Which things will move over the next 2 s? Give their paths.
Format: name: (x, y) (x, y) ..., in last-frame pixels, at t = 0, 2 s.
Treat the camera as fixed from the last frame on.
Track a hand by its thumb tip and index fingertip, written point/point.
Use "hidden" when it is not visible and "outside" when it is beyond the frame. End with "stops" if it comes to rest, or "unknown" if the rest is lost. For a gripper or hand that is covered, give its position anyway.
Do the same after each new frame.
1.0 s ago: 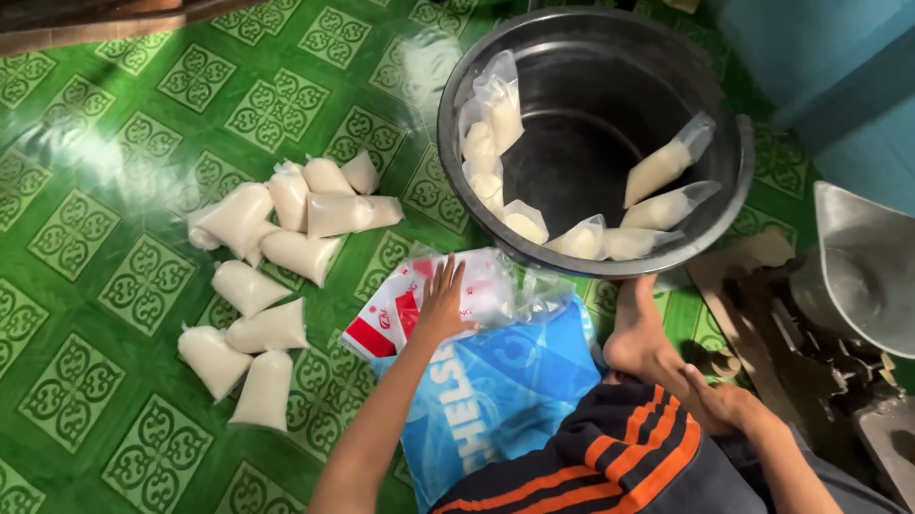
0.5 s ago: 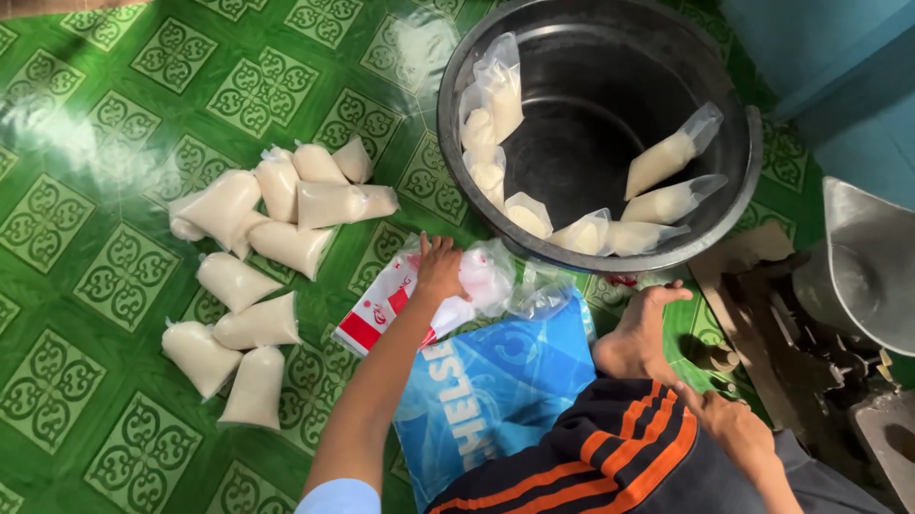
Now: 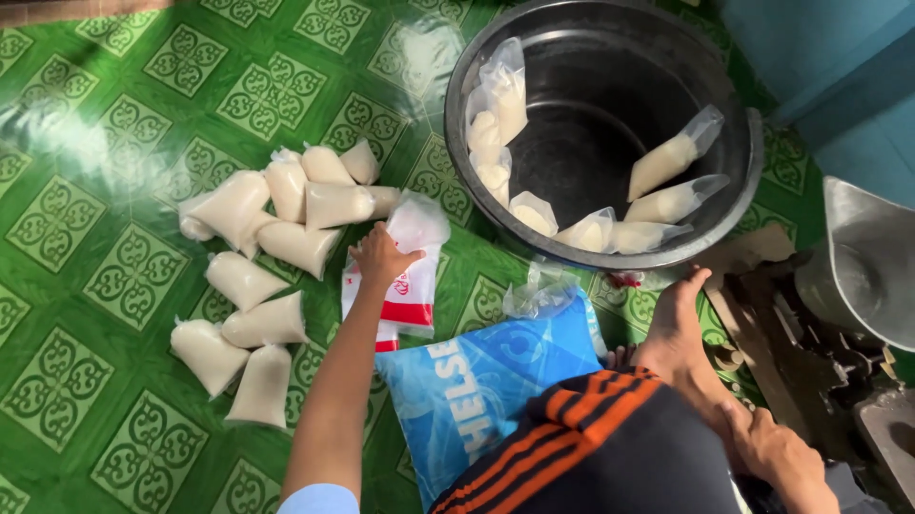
red and white pack of plastic bags: (397, 278) (395, 252)
left hand: (419, 252)/(386, 231) (503, 237)/(521, 234)
right hand: (731, 411)/(752, 401) outside

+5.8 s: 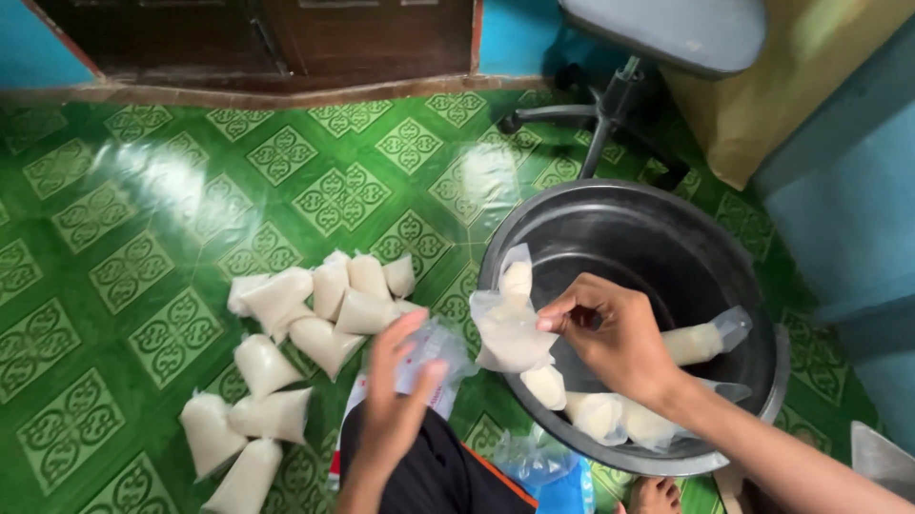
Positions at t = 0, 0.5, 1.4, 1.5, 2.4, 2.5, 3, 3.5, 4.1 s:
clear bag of white sugar: (510, 334) (511, 367) (517, 367) (517, 367) (517, 369) (518, 368) (520, 385) (525, 422) (531, 451)
left hand: (436, 369)/(412, 316) (499, 349)/(488, 343) (488, 351)/(487, 340) (496, 361)/(487, 337) (539, 418)/(503, 323) (548, 409)/(518, 330) (537, 404)/(503, 369) (560, 443)/(545, 426) (562, 464)/(544, 435)
right hand: (551, 323)/(545, 323) (534, 348)/(535, 342) (552, 357)/(556, 347) (552, 357)/(557, 347) (554, 360)/(555, 354) (552, 361)/(554, 354) (565, 356)/(570, 350) (515, 410)/(551, 372) (532, 410)/(576, 401)

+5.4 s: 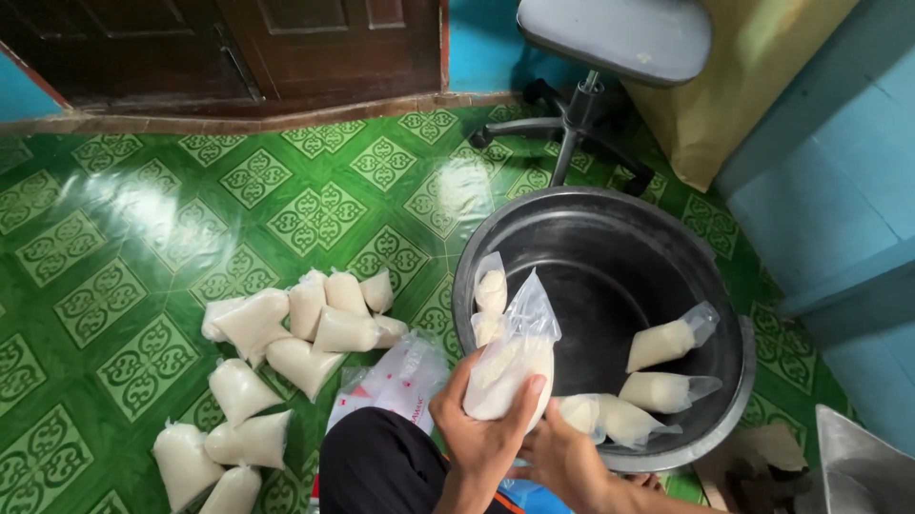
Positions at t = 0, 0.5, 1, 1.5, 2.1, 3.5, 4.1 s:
clear bag of white sugar: (512, 371) (530, 372) (522, 420) (516, 429) (527, 434) (540, 444) (523, 382)
left hand: (538, 384)/(503, 350) (537, 442)/(502, 347) (544, 479)/(543, 388) (539, 448)/(521, 395) (551, 451)/(532, 402) (557, 463)/(533, 448) (550, 403)/(526, 365)
right hand: (557, 391)/(497, 411) (532, 388)/(496, 389) (546, 381)/(513, 375) (603, 389)/(563, 357) (581, 407)/(564, 382) (536, 384)/(581, 390) (563, 369)/(550, 343)

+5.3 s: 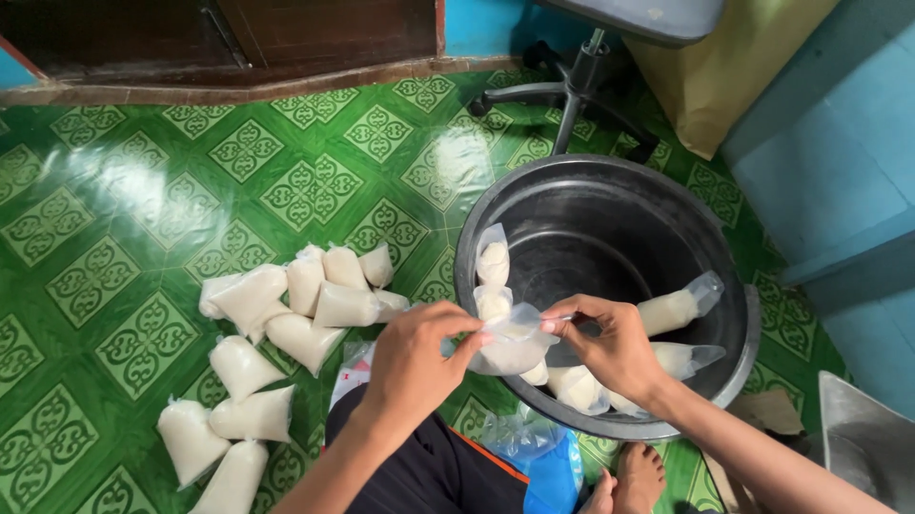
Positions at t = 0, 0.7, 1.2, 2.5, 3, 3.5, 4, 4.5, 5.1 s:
clear bag of white sugar: (510, 347) (512, 360) (506, 352) hidden (515, 367) (516, 368) (528, 382) (543, 406) (530, 386)
left hand: (485, 339)/(481, 327) (489, 352)/(478, 352) (499, 348)/(483, 338) (491, 347)/(484, 339) (495, 333)/(492, 344) (493, 333)/(489, 345) (513, 347)/(498, 368) (495, 395)/(500, 395) (491, 370)/(483, 378)
right hand: (546, 328)/(543, 320) (538, 336)/(534, 331) (546, 333)/(545, 330) (526, 352)/(540, 351) (514, 347)/(542, 355) (512, 347)/(540, 354) (534, 358)/(557, 370) (584, 402)/(570, 386) (568, 374)/(581, 392)

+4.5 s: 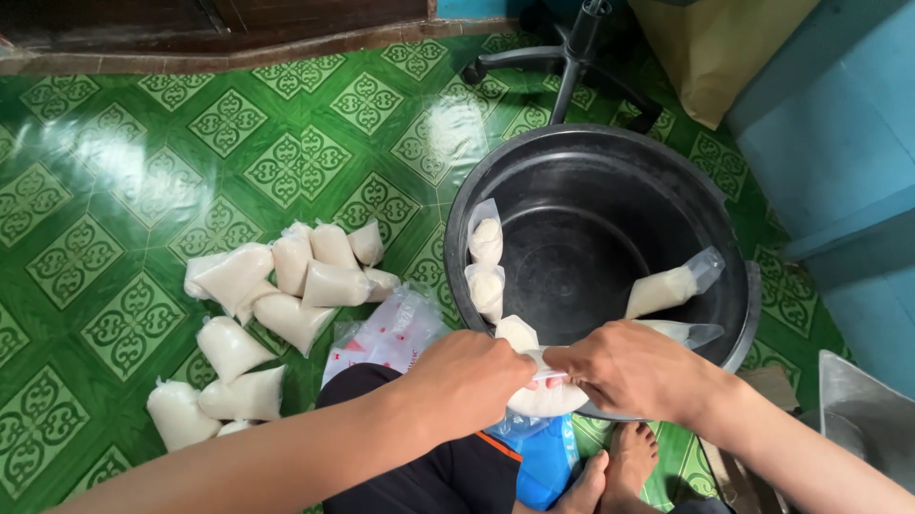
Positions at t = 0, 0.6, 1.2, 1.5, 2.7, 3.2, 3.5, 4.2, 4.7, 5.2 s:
clear bag of white sugar: (545, 393) (530, 370) (539, 402) (547, 415) (519, 346) (515, 331) (513, 324) (523, 288) (554, 295) (659, 353)
left hand: (495, 381)/(500, 382) (490, 355)/(482, 363) (529, 382)/(498, 405) (544, 394)/(504, 409) (509, 322)/(512, 362) (508, 317)/(510, 348) (507, 307)/(509, 334) (512, 279)/(501, 311) (545, 272)/(519, 287) (596, 375)/(576, 373)
right hand: (587, 388)/(572, 372) (570, 358)/(583, 377) (558, 386)/(606, 393) (557, 392)/(620, 415) (530, 321)/(553, 363) (524, 323)/(536, 349) (520, 311)/(527, 339) (534, 297)/(522, 319) (519, 320)/(543, 323) unknown

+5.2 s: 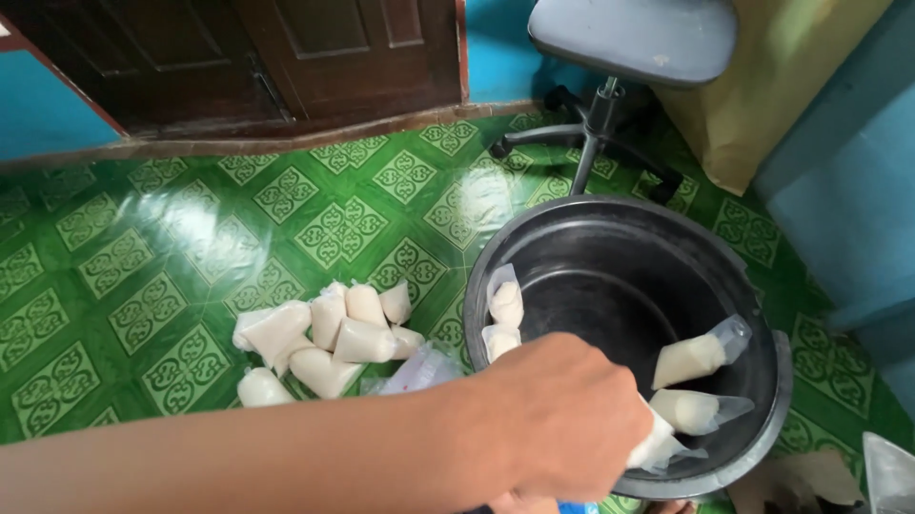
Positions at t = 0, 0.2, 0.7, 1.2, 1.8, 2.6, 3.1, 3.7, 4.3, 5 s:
clear bag of white sugar: (645, 434) (679, 450) (663, 499) (541, 408) (541, 389) (568, 429) (546, 421) (522, 400) (513, 390) (599, 359)
left hand: (584, 454)/(567, 451) (610, 474)/(586, 465) (573, 498)/(552, 495) (494, 394)/(469, 397) (509, 377)/(486, 390) (560, 402)/(547, 432) (530, 404)/(525, 431) (512, 383)/(509, 409) (507, 369)/(505, 394) (565, 366)/(531, 372)

